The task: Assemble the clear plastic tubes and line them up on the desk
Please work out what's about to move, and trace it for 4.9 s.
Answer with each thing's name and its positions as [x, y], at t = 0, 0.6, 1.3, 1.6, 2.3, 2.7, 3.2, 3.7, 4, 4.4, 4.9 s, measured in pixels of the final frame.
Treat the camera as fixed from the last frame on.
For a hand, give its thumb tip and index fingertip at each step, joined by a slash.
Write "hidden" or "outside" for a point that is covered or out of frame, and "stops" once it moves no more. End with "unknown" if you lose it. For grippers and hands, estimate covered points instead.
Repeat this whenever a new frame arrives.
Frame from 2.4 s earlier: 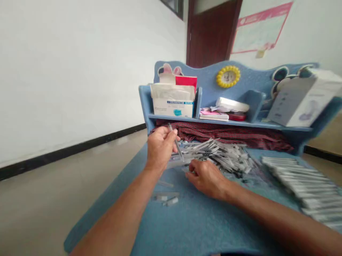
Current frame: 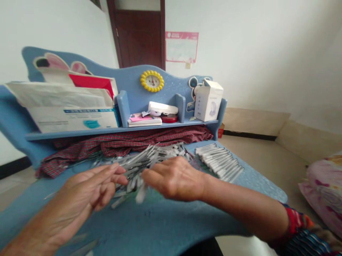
clear plastic pen tube: outside outside outside outside [51, 254] hidden hidden hidden hidden hidden [92, 180]
thin pen refill: hidden hidden hidden hidden hidden hidden hidden hidden [143, 174] [129, 168] hidden
right hand: [154, 178]/[151, 180] [223, 156]/[219, 158] [120, 250]/[127, 248] [99, 253]/[103, 248] [116, 219]/[119, 219] [141, 181]/[145, 182] [161, 168]/[162, 167] [157, 170]/[160, 170] [155, 170]/[158, 171] [147, 167]/[143, 169] [159, 170]/[160, 173]

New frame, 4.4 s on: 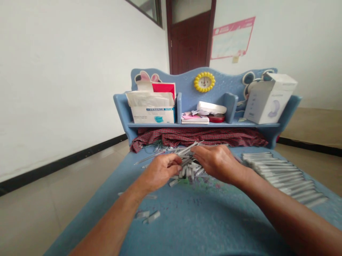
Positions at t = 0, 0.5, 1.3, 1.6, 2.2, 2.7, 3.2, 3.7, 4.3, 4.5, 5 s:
clear plastic pen tube: hidden [173, 155] [174, 160] [174, 162] [176, 160] [182, 161] [185, 162] [185, 164] [187, 169] stops
left hand: [182, 168]/[183, 168] [177, 151]/[176, 149] [180, 155]/[178, 153] [180, 156]/[179, 154] [180, 160]/[179, 158] [184, 166]/[183, 164] [186, 168]/[186, 167] [185, 170]/[186, 168] [186, 174]/[187, 172] stops
right hand: [201, 156]/[197, 157] [208, 161]/[208, 164] [186, 178]/[188, 179] [188, 179]/[188, 181] [190, 158]/[186, 159] [196, 155]/[191, 154] [196, 157]/[190, 155] [195, 160]/[190, 158] [194, 163]/[204, 174] [195, 163]/[198, 167] [193, 163]/[199, 169]

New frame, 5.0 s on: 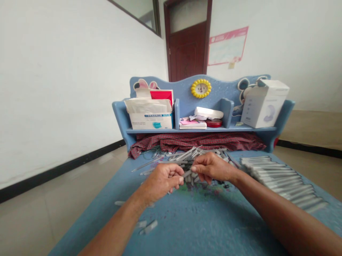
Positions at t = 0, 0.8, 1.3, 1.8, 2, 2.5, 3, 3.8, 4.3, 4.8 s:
clear plastic pen tube: [185, 175] [186, 174] [185, 173] [185, 168] [186, 165] [167, 164] [161, 160] [165, 161] [170, 164] [167, 159]
small clear pen cap: hidden hidden hidden hidden hidden [173, 191] [170, 189] [184, 186] [180, 183] [180, 174]
left hand: [183, 180]/[185, 178] [184, 181]/[185, 178] [185, 180]/[186, 177] [186, 174]/[187, 172] [186, 172]/[186, 171] [174, 159]/[172, 160] [164, 154]/[162, 157] [168, 156]/[167, 159] [173, 159]/[172, 162] [171, 157]/[171, 159]
right hand: [191, 170]/[198, 175] [192, 168]/[198, 174] [190, 169]/[201, 177] [191, 162]/[201, 171] [193, 156]/[198, 168] [183, 194]/[182, 197] [172, 198]/[176, 197] [189, 191]/[191, 194] [179, 186]/[180, 188] [180, 175]/[182, 180]

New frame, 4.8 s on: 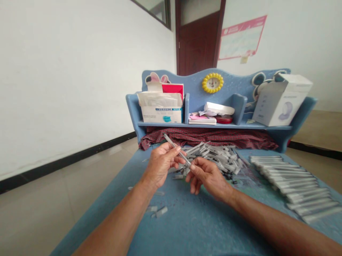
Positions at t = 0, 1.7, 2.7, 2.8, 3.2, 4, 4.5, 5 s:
clear plastic pen tube: [178, 150] [194, 172] hidden hidden hidden hidden hidden hidden
clear plastic pen tube: [158, 193] [158, 193] [158, 193] [158, 193] [158, 193] [176, 177] [179, 164] [180, 164]
left hand: [182, 148]/[181, 150] [198, 157]/[195, 165] [195, 159]/[192, 168] [189, 155]/[186, 164] [183, 153]/[181, 163] [178, 171]/[182, 173] [176, 161]/[178, 161] [176, 164]/[177, 165]
right hand: [190, 166]/[191, 171] [200, 174]/[196, 173] [302, 173]/[289, 173] [291, 175]/[282, 176] [204, 209]/[208, 210] [185, 174]/[186, 177] [202, 158]/[203, 157] [209, 155]/[210, 157]

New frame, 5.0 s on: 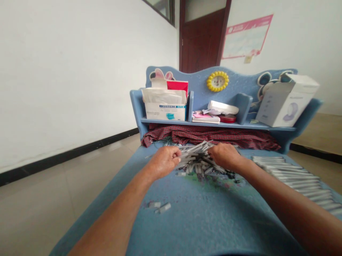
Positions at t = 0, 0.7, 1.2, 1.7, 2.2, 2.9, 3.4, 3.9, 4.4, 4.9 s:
clear plastic pen tube: [183, 161] [185, 161] [189, 161] [180, 151] [187, 159] [207, 174] [208, 176] stops
thin pen refill: hidden [210, 154] [201, 156] hidden hidden hidden hidden hidden hidden hidden
left hand: [180, 161]/[181, 161] [182, 163]/[185, 164] [188, 167]/[189, 165] [189, 148]/[188, 146] [196, 157]/[194, 153] [206, 181]/[206, 179] [206, 183]/[207, 182] [205, 183]/[206, 181] [205, 184]/[207, 183] [206, 186]/[207, 184]
right hand: [212, 153]/[213, 155] [218, 155]/[219, 158] [217, 154]/[215, 157] [217, 164]/[220, 166] [234, 176]/[235, 177] [224, 175]/[221, 179] [222, 177]/[220, 180] [221, 179]/[220, 182] [222, 178]/[223, 182] [221, 181]/[223, 185]

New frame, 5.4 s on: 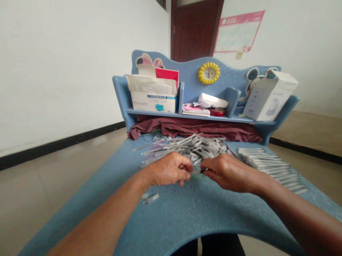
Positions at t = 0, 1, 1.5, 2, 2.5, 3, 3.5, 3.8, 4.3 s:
clear plastic pen tube: [194, 172] [195, 167] [194, 163] [195, 165] [195, 166] [195, 167] [196, 166] [195, 163] [198, 160]
left hand: [191, 179]/[193, 179] [191, 174]/[193, 172] [191, 170]/[192, 168] [194, 171]/[193, 170] [193, 172]/[194, 170] [194, 173]/[195, 171] [194, 173]/[195, 171] [192, 168]/[196, 167] [192, 164]/[196, 162]
right hand: [207, 172]/[209, 177] [206, 168]/[206, 173] [202, 167]/[201, 163] [202, 165]/[205, 170] [201, 167]/[204, 172] [202, 166]/[210, 178] [202, 167]/[205, 173] [202, 161]/[208, 174] [202, 156]/[207, 170]

